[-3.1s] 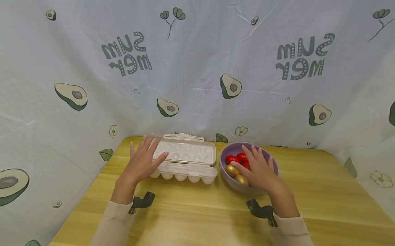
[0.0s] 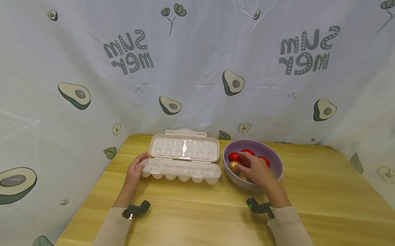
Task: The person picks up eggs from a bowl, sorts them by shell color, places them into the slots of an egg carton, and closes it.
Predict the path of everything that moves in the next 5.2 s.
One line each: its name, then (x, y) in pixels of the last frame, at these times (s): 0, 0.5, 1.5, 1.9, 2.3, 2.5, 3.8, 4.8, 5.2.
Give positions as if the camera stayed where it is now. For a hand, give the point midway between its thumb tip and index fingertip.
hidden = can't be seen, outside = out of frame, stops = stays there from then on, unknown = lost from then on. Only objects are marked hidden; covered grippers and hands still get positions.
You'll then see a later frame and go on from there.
left hand: (151, 160) (149, 166) (148, 169) stops
right hand: (244, 163) (245, 165) (242, 168) stops

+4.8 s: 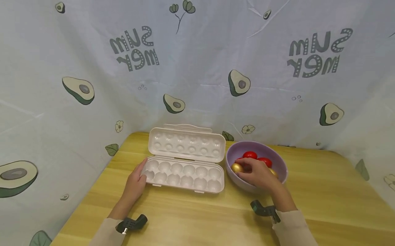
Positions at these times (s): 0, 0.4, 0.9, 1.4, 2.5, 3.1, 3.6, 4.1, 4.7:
golden egg: (237, 168) (238, 168) (238, 168) (238, 166) (232, 157) (223, 160) (221, 162) (220, 164) (217, 169)
right hand: (243, 170) (244, 170) (244, 170) (245, 169) (239, 158) (231, 161) (227, 163) (226, 166) (223, 172)

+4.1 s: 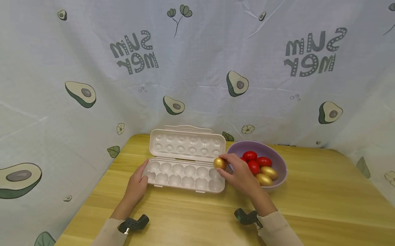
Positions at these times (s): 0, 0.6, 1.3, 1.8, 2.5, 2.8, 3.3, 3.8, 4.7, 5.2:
golden egg: (220, 163) (217, 169) (215, 173) stops
right hand: (225, 165) (223, 171) (222, 174) (223, 174) (223, 175) (226, 169) (241, 163) (250, 168) (255, 177) (255, 179)

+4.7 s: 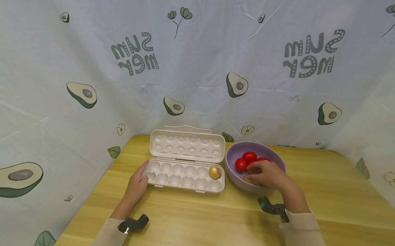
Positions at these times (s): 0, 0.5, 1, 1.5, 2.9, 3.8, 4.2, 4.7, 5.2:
golden egg: (251, 180) (250, 180) (246, 177) (244, 176) (243, 175) (241, 172) (238, 168) (235, 163) (233, 160)
right hand: (254, 177) (254, 179) (252, 180) (251, 179) (249, 177) (247, 174) (245, 170) (242, 165) (239, 161)

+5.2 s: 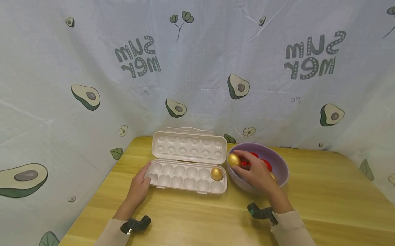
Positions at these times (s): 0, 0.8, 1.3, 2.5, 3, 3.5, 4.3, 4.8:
golden egg: (235, 161) (224, 158) (215, 161) (206, 166) (205, 170) stops
right hand: (241, 162) (231, 158) (222, 163) (212, 167) (211, 171) (212, 173) (213, 171) (216, 165)

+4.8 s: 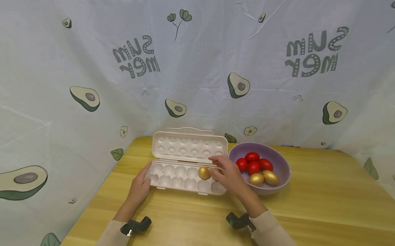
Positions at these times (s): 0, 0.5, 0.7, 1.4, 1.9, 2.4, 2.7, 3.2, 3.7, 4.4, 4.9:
right hand: (217, 166) (232, 157) (239, 157) (256, 163) (260, 166) (259, 168) (260, 169) (259, 171) (254, 176) (253, 181) (253, 181)

